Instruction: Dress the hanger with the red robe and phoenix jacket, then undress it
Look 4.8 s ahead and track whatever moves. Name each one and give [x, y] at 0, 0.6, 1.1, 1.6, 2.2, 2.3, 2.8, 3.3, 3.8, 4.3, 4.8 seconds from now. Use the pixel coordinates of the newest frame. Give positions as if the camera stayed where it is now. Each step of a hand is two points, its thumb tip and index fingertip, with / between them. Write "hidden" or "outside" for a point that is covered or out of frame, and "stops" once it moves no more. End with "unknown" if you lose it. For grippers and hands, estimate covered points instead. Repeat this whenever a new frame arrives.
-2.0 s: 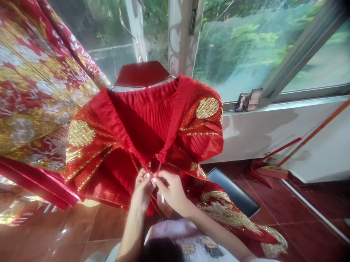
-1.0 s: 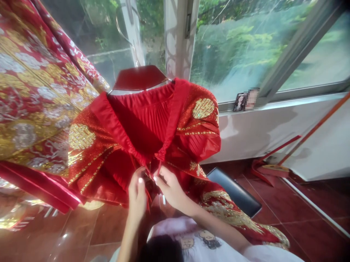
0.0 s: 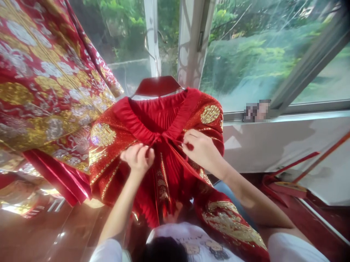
left hand: [148, 145]/[143, 144] [154, 142]/[154, 140] [132, 135]/[130, 139] [165, 120]/[160, 126] [156, 126]/[155, 128] [157, 128]/[156, 130] [157, 127]/[159, 130] [159, 129]/[161, 130] [159, 131]/[160, 132] [154, 128]/[154, 131] [153, 120]/[143, 132]
right hand: [185, 142]/[184, 148] [165, 136]/[179, 144] [187, 125]/[194, 131] [167, 117]/[160, 120] [162, 120]/[158, 123] [161, 120]/[160, 126] [162, 124]/[157, 126] [160, 128]/[158, 129] [158, 131]/[159, 132] [185, 124]/[188, 125] [186, 120]/[190, 121]

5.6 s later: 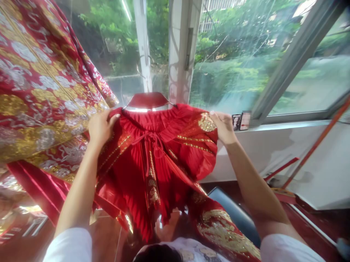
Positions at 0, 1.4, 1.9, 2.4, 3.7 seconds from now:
red pleated robe with gold medallions and drawstring: [153, 160] [153, 156] [151, 155] [158, 154] [156, 160]
left hand: [118, 115]/[117, 115] [121, 163]/[92, 156] [120, 161]/[93, 153] [118, 163]/[98, 153] [147, 174]/[146, 165]

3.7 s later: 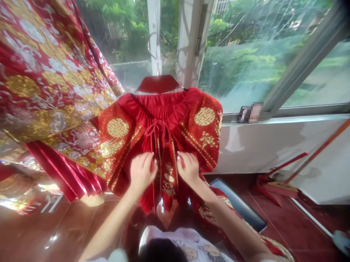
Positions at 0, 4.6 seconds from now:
red pleated robe with gold medallions and drawstring: [161, 146] [172, 147]
red jacket with gold phoenix embroidery: [216, 211] [108, 235]
left hand: [153, 158]/[152, 150] [117, 221]/[79, 224]
right hand: [178, 155]/[176, 148] [83, 197]/[78, 202]

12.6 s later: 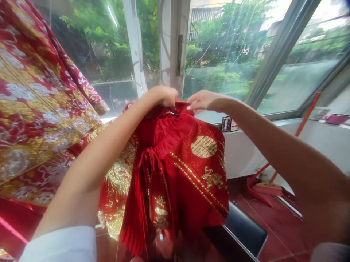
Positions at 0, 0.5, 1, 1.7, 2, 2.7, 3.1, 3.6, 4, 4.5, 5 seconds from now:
red pleated robe with gold medallions and drawstring: [172, 171] [172, 171] [172, 171] [176, 183] [149, 202] stops
red jacket with gold phoenix embroidery: [120, 178] [118, 181] [119, 179] [122, 155] [140, 161] [158, 163] [161, 162] [158, 163] [157, 164] [159, 165] [160, 161]
right hand: [185, 110]/[187, 111] [194, 115]/[191, 113] [209, 110]/[212, 108] [238, 118]/[233, 103] [183, 182]/[170, 169] [162, 100]/[161, 107] [185, 118]/[172, 112] [183, 124]/[178, 119] [182, 126]/[179, 121] [190, 125]/[190, 114] [167, 169]/[165, 151]

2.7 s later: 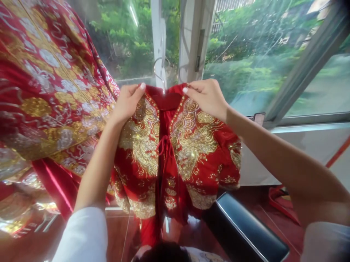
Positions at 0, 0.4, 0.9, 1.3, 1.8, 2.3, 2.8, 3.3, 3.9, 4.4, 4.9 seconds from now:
red jacket with gold phoenix embroidery: [172, 149] [175, 148] [173, 149] [171, 151] [173, 152] [174, 149] [168, 148] [169, 153] [171, 153] [173, 152] [169, 160]
left hand: [146, 84]/[146, 100] [138, 113]/[141, 116] [153, 141]/[137, 127] [137, 177]/[143, 176] [153, 173]/[155, 166] [153, 157]/[153, 159] [154, 159]/[150, 165] [149, 91]/[147, 108] [139, 115]/[133, 121] [150, 179]/[143, 170] [175, 214]/[180, 206]
right hand: [180, 91]/[179, 99] [202, 108]/[189, 103] [199, 115]/[194, 111] [197, 117]/[195, 113] [206, 116]/[207, 105] [180, 156]/[179, 139] [163, 138]/[161, 126] [185, 89]/[186, 95] [205, 115]/[200, 114] [179, 185]/[186, 175] [188, 208]/[180, 190]

